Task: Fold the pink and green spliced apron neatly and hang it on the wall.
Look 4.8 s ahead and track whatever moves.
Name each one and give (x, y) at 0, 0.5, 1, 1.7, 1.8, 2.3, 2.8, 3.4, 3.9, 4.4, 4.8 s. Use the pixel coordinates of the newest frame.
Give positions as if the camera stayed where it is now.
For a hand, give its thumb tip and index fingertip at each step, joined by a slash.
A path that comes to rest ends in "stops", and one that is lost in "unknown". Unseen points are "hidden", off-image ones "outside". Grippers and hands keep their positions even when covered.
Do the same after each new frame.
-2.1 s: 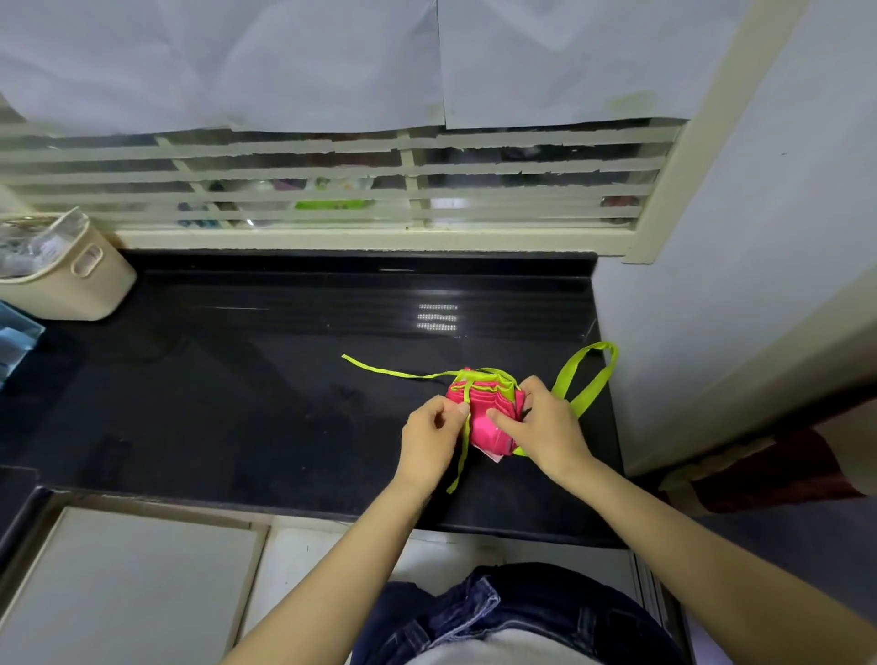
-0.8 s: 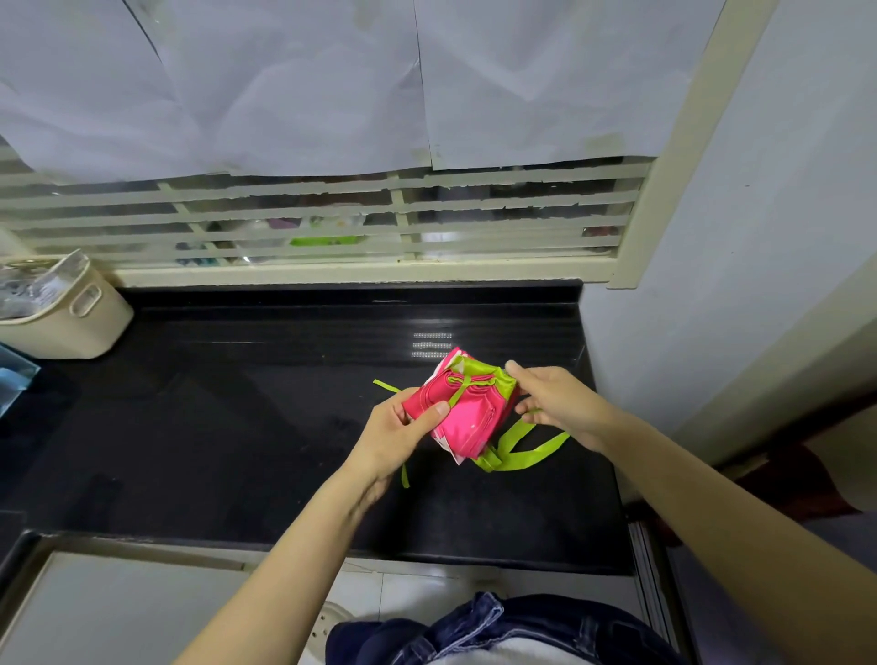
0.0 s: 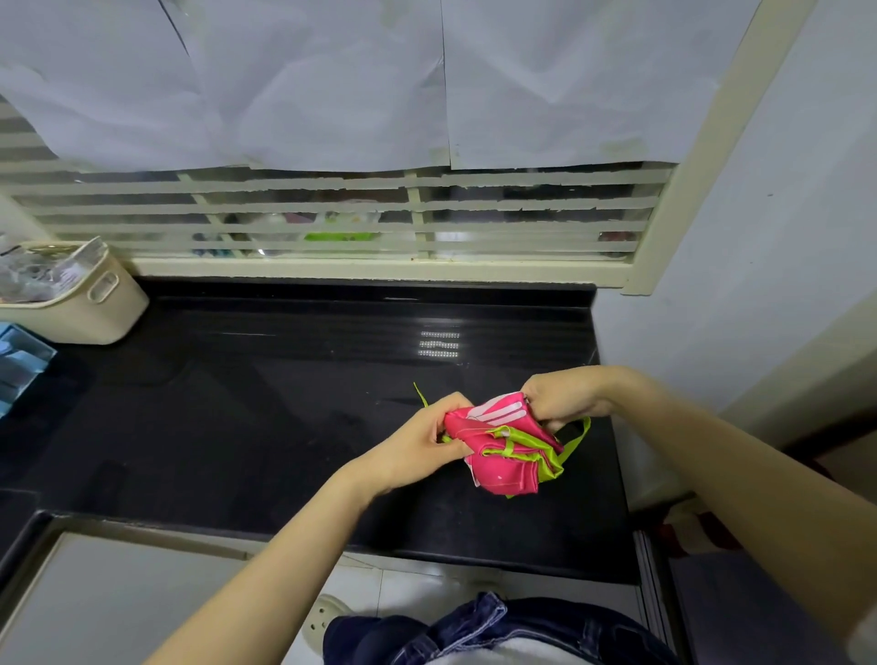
pink and green apron: (502, 444) (445, 362) (450, 333) (442, 335) (442, 346) (473, 394) (486, 399) (485, 396) (475, 426) (488, 487) (500, 490)
left hand: (479, 444)/(476, 432) (433, 366)/(436, 375) (438, 337)/(435, 353) (434, 342)/(420, 357) (435, 352)/(421, 367) (465, 397)/(443, 399) (453, 423)/(458, 417) (443, 397)/(459, 405) (435, 434)/(430, 446) (471, 481)/(468, 484) (465, 487)/(469, 489)
right hand: (528, 418)/(529, 429) (512, 396)/(505, 387) (448, 407)/(440, 371) (469, 388)/(454, 391) (476, 369)/(466, 375) (483, 372)/(497, 388) (500, 376)/(492, 385) (503, 380)/(515, 378) (501, 432)/(488, 413) (529, 478)/(489, 468) (541, 487)/(498, 459)

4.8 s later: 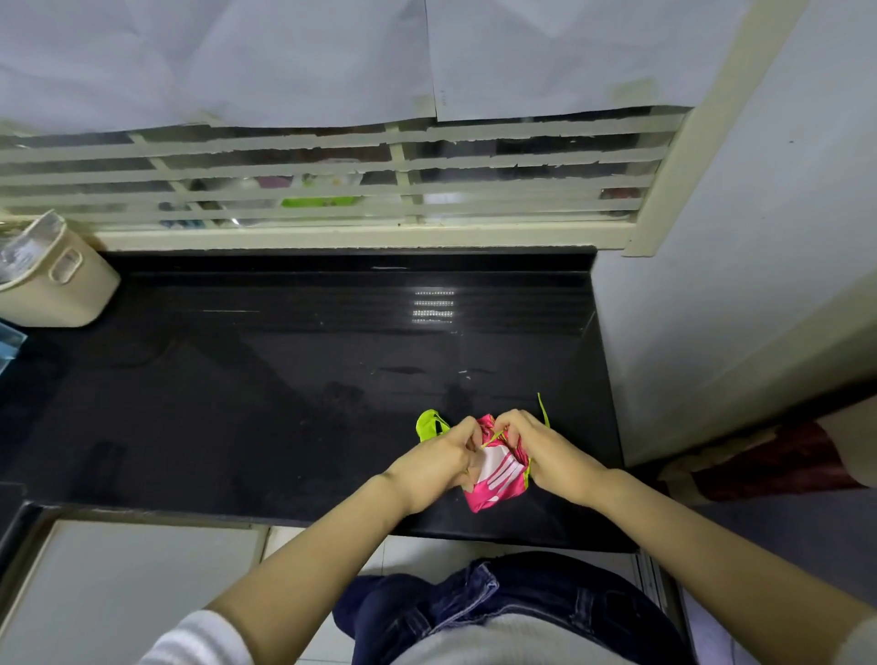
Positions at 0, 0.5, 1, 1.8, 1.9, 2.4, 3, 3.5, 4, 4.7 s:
pink and green apron: (497, 466) (499, 466) (505, 462) (503, 467) (502, 468) (499, 471) (499, 472) (504, 477) (504, 486) (512, 487)
left hand: (462, 465)/(467, 467) (473, 468)/(480, 468) (469, 467)/(478, 469) (500, 471)/(493, 465) (501, 471)/(492, 465) (497, 463)/(490, 465) (496, 462)/(500, 464) (504, 465)/(502, 471) (493, 454)/(491, 476) (506, 444)/(512, 462)
right hand: (539, 461)/(496, 435) (536, 460)/(501, 441) (546, 436)/(525, 423) (499, 430)/(486, 424) (502, 431)/(495, 418) (492, 448)/(477, 446) (496, 442)/(487, 456) (498, 454)/(486, 442) (502, 454)/(490, 448) (509, 455)/(501, 451)

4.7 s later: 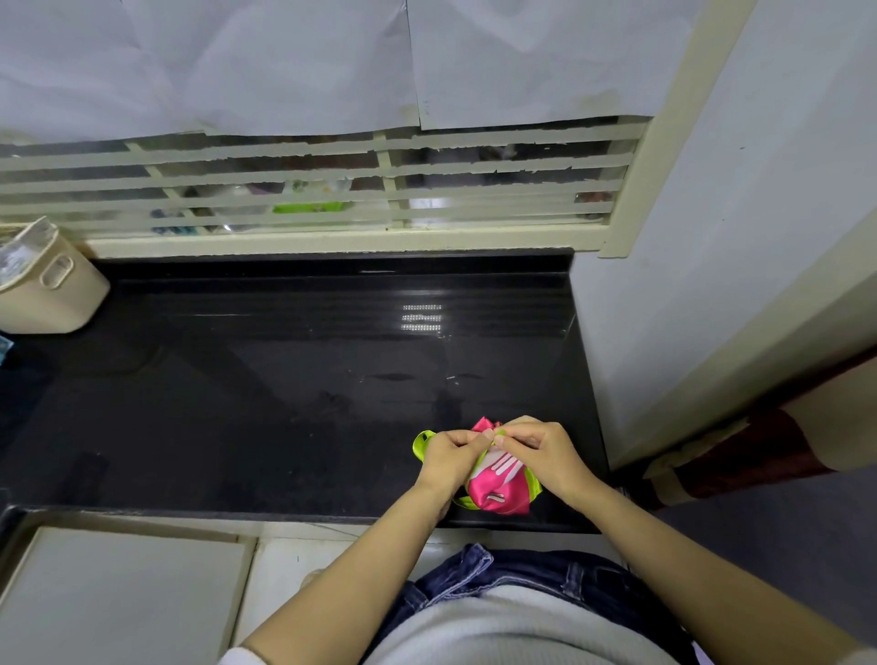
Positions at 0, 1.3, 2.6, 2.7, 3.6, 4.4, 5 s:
pink and green apron: (499, 472) (507, 410) (487, 452) (487, 449) (485, 450) (486, 459) (479, 459)
left hand: (492, 431)/(498, 448) (472, 373)/(472, 380) (468, 444)/(473, 452) (466, 441)/(472, 446) (444, 428)/(451, 428) (467, 409)/(463, 412) (444, 448)/(456, 444)
right hand: (495, 441)/(487, 436) (525, 383)/(512, 384) (495, 428)/(479, 424) (483, 441)/(476, 434) (462, 444)/(461, 449) (470, 458)/(465, 464) (457, 440)/(460, 455)

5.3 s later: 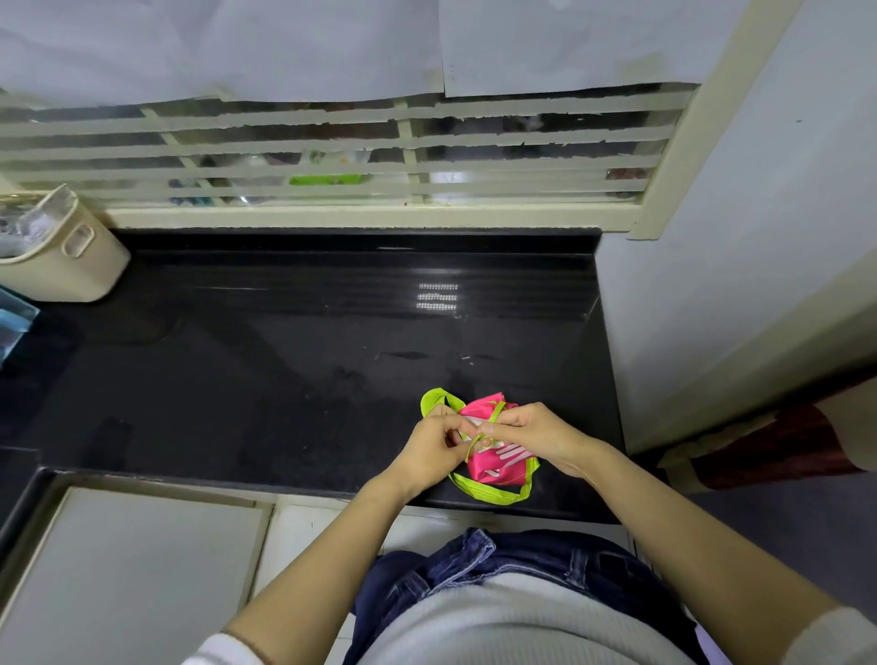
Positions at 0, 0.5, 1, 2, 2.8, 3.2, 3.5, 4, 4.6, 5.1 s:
pink and green apron: (495, 443) (496, 445) (492, 443) (497, 444) (493, 435) (473, 396) (441, 390) (139, 423) outside outside
left hand: (480, 443)/(483, 438) (477, 445)/(482, 444) (472, 443)/(473, 440) (471, 448)/(473, 451) (458, 462)/(460, 450) (365, 436)/(380, 424) (221, 351)/(236, 323) (14, 222)/outside outside unknown
right hand: (478, 428)/(474, 439) (482, 448)/(481, 437) (483, 439)/(478, 430) (490, 438)/(494, 441) (483, 430)/(521, 406) (472, 400)/(473, 361) (443, 398)/(436, 361) (258, 399)/(248, 321) outside unknown

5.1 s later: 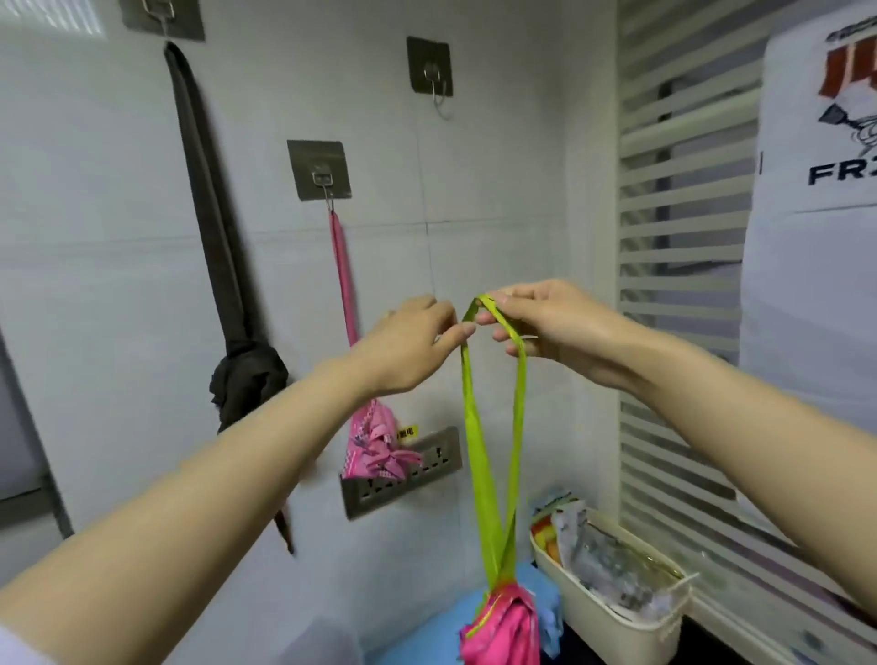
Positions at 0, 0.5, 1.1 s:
pink and green apron: (500, 627) (475, 360) (485, 326)
left hand: (469, 322)/(449, 336) (384, 170)/(389, 151) (379, 146)/(390, 121)
right hand: (487, 297)/(474, 314) (449, 120)/(434, 103) (434, 124)/(441, 124)

